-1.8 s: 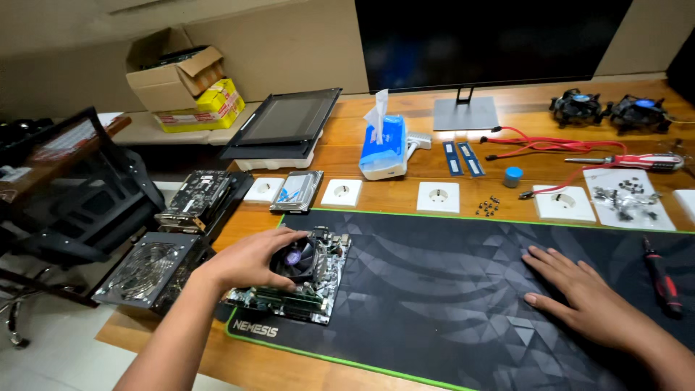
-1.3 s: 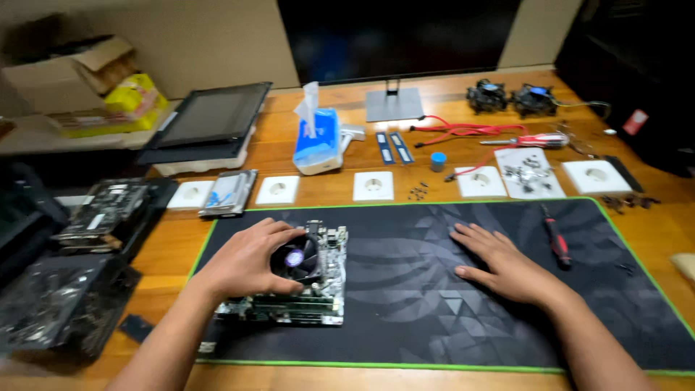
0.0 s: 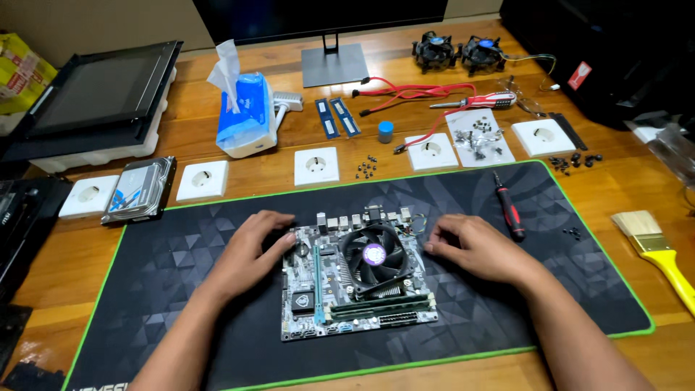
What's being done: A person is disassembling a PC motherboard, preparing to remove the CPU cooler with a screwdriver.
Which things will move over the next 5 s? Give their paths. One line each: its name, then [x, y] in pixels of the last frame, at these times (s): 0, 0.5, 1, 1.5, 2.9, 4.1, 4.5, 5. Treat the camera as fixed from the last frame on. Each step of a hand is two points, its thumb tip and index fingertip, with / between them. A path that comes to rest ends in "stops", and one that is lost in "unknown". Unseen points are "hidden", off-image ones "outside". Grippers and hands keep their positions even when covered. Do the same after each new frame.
left hand: [293, 237]/[296, 219] [335, 299]/[307, 215] [340, 306]/[319, 220] [336, 319]/[318, 223] [338, 304]/[327, 218] [338, 279]/[328, 243] [349, 291]/[343, 238] [321, 255]/[319, 221]
right hand: [428, 248]/[437, 249] [420, 298]/[439, 290] [418, 302]/[439, 290] [425, 312]/[437, 290] [422, 299]/[440, 288] [408, 294]/[434, 288] [408, 287]/[429, 272] [422, 312]/[436, 283]

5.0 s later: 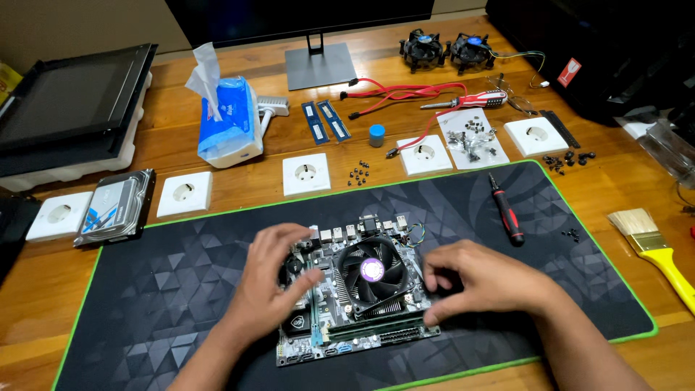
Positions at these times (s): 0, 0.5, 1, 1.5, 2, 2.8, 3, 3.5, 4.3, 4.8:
motherboard with CPU cooler: [357, 291] [355, 290] [358, 294] [356, 294] [373, 298] stops
left hand: [317, 272]/[313, 233] [293, 248]/[307, 229] [284, 248]/[301, 239] [281, 270]/[298, 277] [298, 288]/[305, 304] [325, 278]/[325, 234] [331, 279]/[329, 231] [345, 294]/[330, 230] [313, 310]/[296, 223] [316, 344]/[304, 223]
right hand: [425, 325]/[438, 293] [432, 350]/[446, 307] [441, 319]/[447, 292] [436, 264]/[444, 248] [433, 241]/[423, 234] [407, 284]/[391, 215] [403, 292]/[390, 218] [402, 289]/[391, 221] [431, 294]/[416, 210] [432, 277]/[412, 238]

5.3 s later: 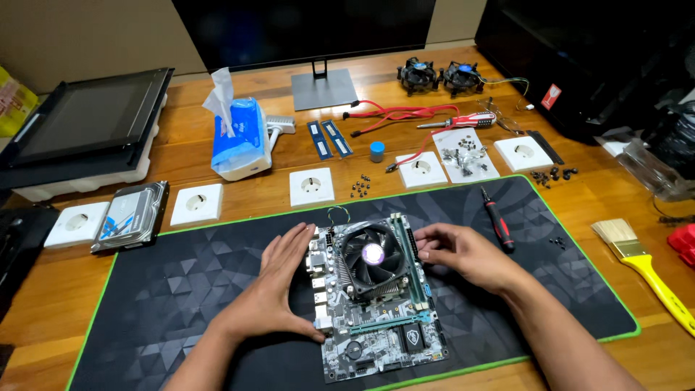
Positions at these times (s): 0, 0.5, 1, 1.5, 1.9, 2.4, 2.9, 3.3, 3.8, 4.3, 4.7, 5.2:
red and black screwdriver: [498, 222] [498, 222] [498, 222] [498, 222] [498, 222] [498, 222] [488, 206] [505, 207] [482, 173] [432, 167] [437, 168] [437, 170]
left hand: [326, 340]/[314, 230] [330, 342]/[314, 239] [325, 339]/[318, 234] [322, 342]/[320, 238] [321, 342]/[315, 235] [319, 349]/[318, 239] [317, 357]/[315, 242] [311, 357]/[314, 242] [338, 239]/[347, 205] [406, 216]/[402, 210] [401, 223]/[402, 224] [402, 226]/[402, 225]
right hand: [422, 255]/[413, 241] [433, 254]/[429, 228] [419, 253]/[414, 233] [411, 259]/[409, 247] [411, 263]/[405, 235] [412, 276]/[405, 247] [487, 215]/[510, 210] [501, 213]/[513, 220] [443, 172]/[453, 158] [394, 189]/[398, 186] [392, 196]/[397, 195] [391, 199]/[396, 197]

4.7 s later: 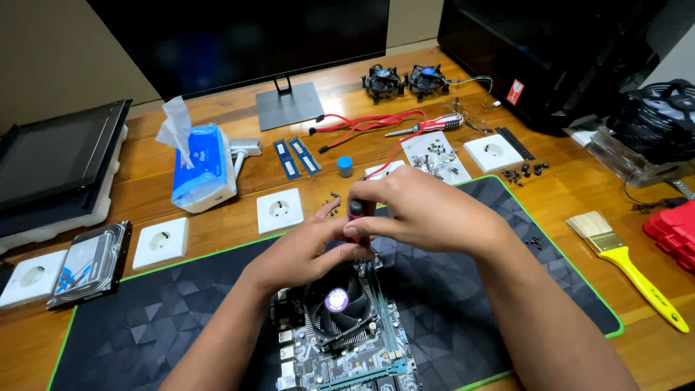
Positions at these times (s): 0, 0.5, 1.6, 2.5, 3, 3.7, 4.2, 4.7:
red and black screwdriver: [359, 218] [360, 222] [354, 230] [288, 198] [320, 212] [323, 211] [333, 201] [338, 210]
small metal screwdriver bit: hidden hidden hidden [355, 175] [350, 180] [414, 125] [416, 114] [381, 183]
left hand: [365, 251]/[368, 250] [366, 254]/[368, 250] [360, 262]/[360, 262] [300, 214]/[301, 187] [340, 218]/[346, 183] [340, 217]/[349, 187] [334, 211]/[339, 190] [344, 215]/[351, 192]
right hand: [350, 226]/[357, 222] [349, 228]/[357, 224] [341, 238]/[354, 229] [354, 185]/[358, 170] [356, 172]/[369, 171] [427, 110]/[428, 115] [426, 117]/[419, 115] [389, 174]/[389, 161]

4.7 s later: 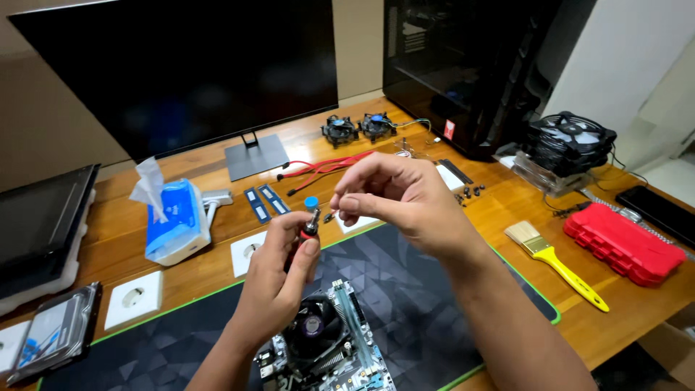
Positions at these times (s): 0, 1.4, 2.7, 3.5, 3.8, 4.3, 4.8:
red and black screwdriver: [304, 239] [293, 272] [291, 275] [294, 274] [275, 277] stops
small metal screwdriver bit: [332, 211] [375, 249] stops
red screwdriver bit case: [624, 243] [624, 243] [615, 246] [633, 230] [537, 200] [144, 267] [193, 264]
left hand: [311, 244]/[315, 225] [300, 280]/[303, 269] [306, 276]/[309, 264] [298, 260]/[300, 256] [268, 217]/[276, 211] [254, 204]/[270, 191] [231, 222]/[264, 214]
right hand: [340, 204]/[339, 195] [382, 248]/[381, 246] [628, 258]/[655, 230] [632, 251]/[677, 220] [540, 219]/[569, 165] [247, 261]/[299, 187] [309, 239]/[291, 145]

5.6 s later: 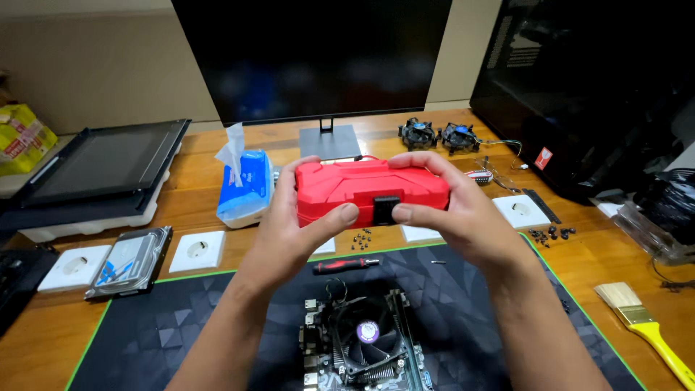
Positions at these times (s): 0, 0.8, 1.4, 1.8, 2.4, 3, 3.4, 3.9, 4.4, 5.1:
red screwdriver bit case: [371, 192] [373, 196] [392, 209] [409, 204] [419, 205] [376, 208] [326, 185] [322, 179] [317, 186] [312, 185]
left hand: [363, 219]/[319, 163] [360, 229]/[323, 163] [376, 246]/[358, 167] [379, 267]/[342, 154] [395, 294]/[358, 153] [312, 186]/[322, 171] [260, 162]/[287, 149] [246, 161]/[274, 142] [237, 164]/[277, 149] [231, 172]/[263, 154]
right hand: [386, 215]/[390, 157] [402, 203]/[392, 160] [441, 169]/[455, 209] [490, 133]/[442, 183] [492, 129]/[456, 161] [444, 154]/[426, 166] [416, 231]/[409, 198] [411, 249]/[402, 184] [414, 266]/[405, 177] [412, 266]/[404, 181]

